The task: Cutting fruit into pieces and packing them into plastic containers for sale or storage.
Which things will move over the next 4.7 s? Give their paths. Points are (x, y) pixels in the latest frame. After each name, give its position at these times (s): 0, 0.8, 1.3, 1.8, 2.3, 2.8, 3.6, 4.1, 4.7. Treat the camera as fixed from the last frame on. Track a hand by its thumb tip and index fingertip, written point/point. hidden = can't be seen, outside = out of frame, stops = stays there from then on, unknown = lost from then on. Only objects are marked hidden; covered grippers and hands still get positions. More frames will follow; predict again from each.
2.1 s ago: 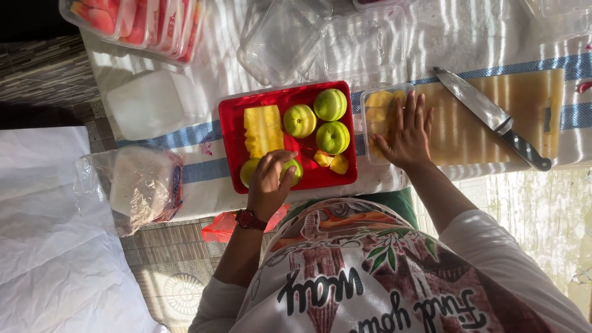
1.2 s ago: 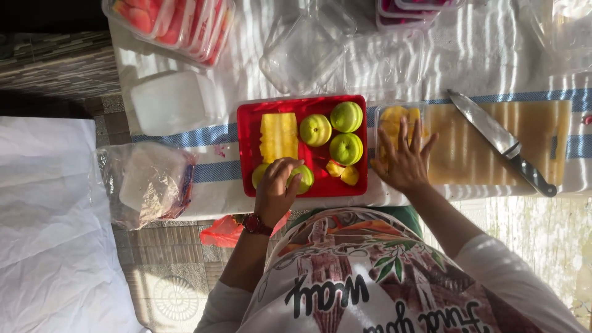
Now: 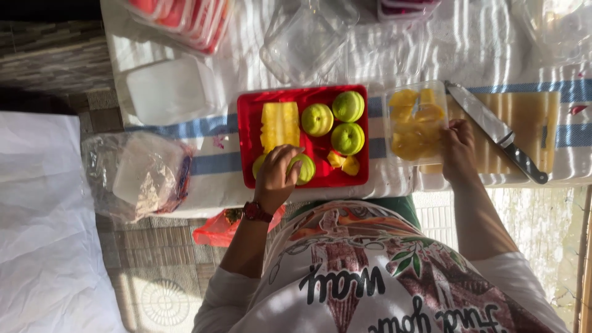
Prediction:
lidded clear container of pineapple pieces: (417, 122) outside outside (270, 11) stops
large black-handled kitchen knife: (495, 130) (495, 130) (495, 130) (495, 130) (495, 130) (495, 130) (496, 129) (496, 128) (507, 141)
open clear plastic container: (375, 56) (375, 56) (375, 56) (375, 56) (382, 33) (394, 92) (398, 116) stops
left hand: (300, 161)/(302, 151) (248, 196)/(247, 185) (241, 231)/(237, 220) (252, 216)/(248, 205) (251, 230)/(249, 220) (264, 205)/(262, 194) (289, 123)/(277, 120) (298, 125)/(284, 124) (313, 142)/(270, 109)
right hand: (444, 129)/(445, 125) outside outside (285, 42)/(273, 43) (389, 20)/(376, 8) (412, 79)/(400, 74) (499, 151)/(499, 140) (515, 160)/(519, 151) (506, 197)/(508, 178)

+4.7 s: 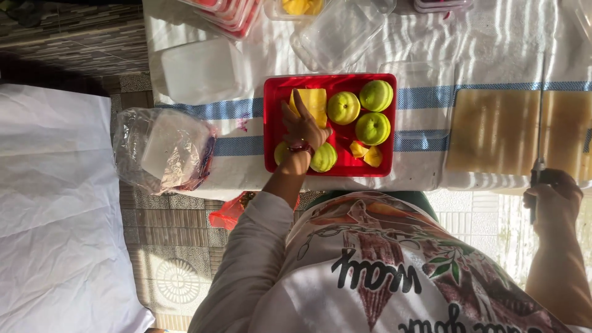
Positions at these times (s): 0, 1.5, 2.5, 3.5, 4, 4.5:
large black-handled kitchen knife: (539, 139) (586, 108) (551, 128) (547, 181) (545, 183) (506, 176)
peeled pineapple chunk: (310, 107) (500, 139) (488, 140) (498, 143) (504, 144) (510, 144)
left hand: (333, 129)/(292, 92) (522, 146)/(494, 124) (500, 157)/(481, 130) (497, 160)/(486, 140) (500, 162)/(543, 143) (506, 164)/(524, 139)
right hand: (533, 199)/(536, 178) (532, 144)/(540, 147) (551, 166)/(551, 161) (562, 216)/(569, 226) (552, 211)/(557, 220) (528, 209)/(539, 200)

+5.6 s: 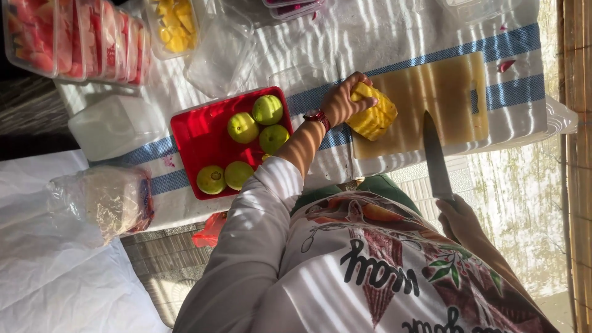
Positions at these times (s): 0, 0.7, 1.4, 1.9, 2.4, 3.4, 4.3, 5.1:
large black-handled kitchen knife: (439, 176) (397, 137) (383, 131) (390, 145) (406, 150) (430, 148) (430, 149) (426, 143)
peeled pineapple chunk: (372, 111) (315, 117) (208, 146) (212, 112) (214, 105) (365, 130) (400, 125) (398, 126)
left hand: (376, 101)/(369, 87) (295, 115)/(288, 100) (199, 139)/(189, 137) (212, 111)/(197, 105) (221, 101)/(206, 97) (374, 132)/(371, 122) (390, 140)/(387, 121) (382, 141)/(382, 124)
right hand: (439, 205)/(440, 212) (407, 172)/(410, 176) (390, 166)/(395, 167) (393, 182)/(397, 185) (403, 186)/(404, 193) (431, 184)/(435, 188) (440, 178)/(447, 179) (436, 169)/(442, 173)

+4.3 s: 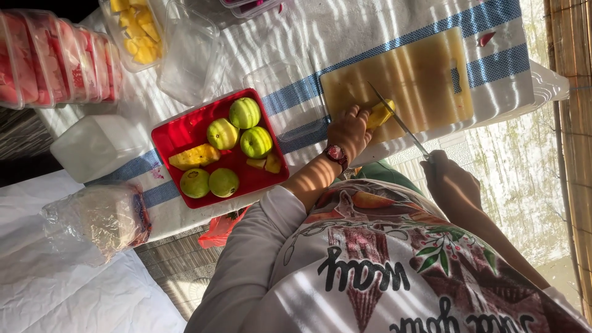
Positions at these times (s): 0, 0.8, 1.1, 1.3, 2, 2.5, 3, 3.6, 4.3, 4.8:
large black-handled kitchen knife: (412, 136) (407, 130) (406, 136) (404, 136) (396, 133) (400, 142) (394, 141) (397, 146) (398, 125) (407, 119)
peeled pineapple chunk: (379, 115) (378, 115) (378, 115) (378, 116) (373, 117) (371, 120) (371, 121) (363, 125) (360, 125) (364, 122)
bunch of cut pineapple pieces: hidden hidden hidden hidden hidden (386, 112) (386, 112) (386, 112) (390, 106) (392, 100)
left hand: (370, 130)/(367, 111) (364, 132)/(363, 115) (365, 132)/(363, 116) (365, 133)/(362, 117) (363, 134)/(362, 117) (365, 134)/(361, 119) (364, 134)/(360, 115) (357, 138)/(349, 122) (360, 137)/(352, 120) (361, 135)/(355, 116)
right hand: (423, 165)/(431, 166) (418, 157)/(425, 159) (415, 165)/(423, 166) (416, 163)/(424, 165) (408, 157)/(414, 159) (414, 167)/(420, 171) (402, 166)/(411, 169) (412, 171)/(420, 172) (417, 148)/(424, 148) (419, 147)/(428, 149)

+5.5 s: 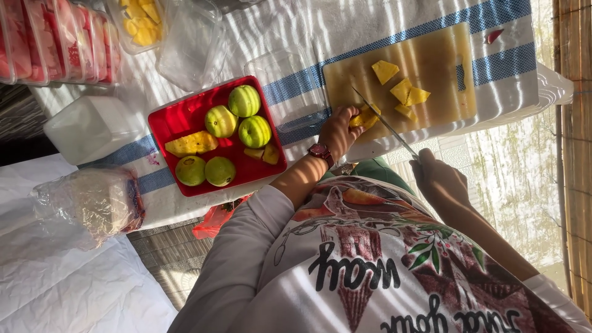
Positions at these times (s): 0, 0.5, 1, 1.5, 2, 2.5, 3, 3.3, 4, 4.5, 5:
large black-handled kitchen knife: (398, 137) (406, 128) (406, 136) (398, 138) (405, 130) (439, 143) (406, 127) (398, 123) (378, 113) (319, 101) (429, 122)
bunch of cut pineapple pieces: (400, 91) (400, 91) (400, 91) (400, 91) (400, 91) (400, 91) (398, 93) (398, 89) (365, 85) (286, 94) (293, 95)
left hand: (362, 129)/(356, 113) (366, 126)/(361, 109) (365, 127)/(361, 109) (365, 127)/(361, 110) (367, 130)/(358, 110) (372, 100)/(371, 69) (376, 107)/(373, 63) (383, 101)/(374, 59) (358, 97)/(341, 58) (300, 103)/(281, 84) (388, 99)/(388, 71)
right hand: (412, 167)/(420, 171) (416, 160)/(422, 159) (418, 164)/(424, 165) (414, 162)/(420, 166) (418, 157)/(425, 159) (445, 167)/(440, 168) (410, 151)/(404, 149) (404, 145)/(397, 142) (393, 137)/(390, 135) (339, 131)/(342, 121) (429, 156)/(428, 148)

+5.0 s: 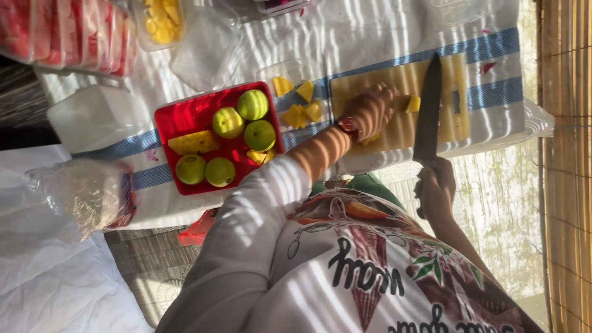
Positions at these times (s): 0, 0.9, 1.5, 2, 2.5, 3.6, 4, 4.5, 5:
large black-handled kitchen knife: (426, 137) (436, 146) (413, 156) (417, 159) (404, 160) (401, 155) (418, 163) (437, 160) (437, 158)
peeled pineapple chunk: (370, 139) (370, 139) (371, 132) (367, 128) (375, 129) (378, 129) (371, 133) stops
small triangular pineapple piece: (412, 104) (339, 86) (295, 76) stops
left hand: (389, 114)/(390, 89) (325, 82)/(308, 74) (372, 141)/(371, 119) (370, 134)/(369, 117) (376, 139)/(370, 124) (385, 127)/(385, 113) (395, 121)/(388, 113) (340, 101)/(321, 83) (375, 134)/(366, 127)
right hand: (426, 169)/(425, 162) (438, 176)/(435, 172) (419, 187)/(426, 179) (420, 190)/(428, 181) (418, 189)/(421, 182) (413, 177)/(414, 177) (435, 187)/(435, 184) (449, 186)/(449, 181) (445, 183)/(445, 179)

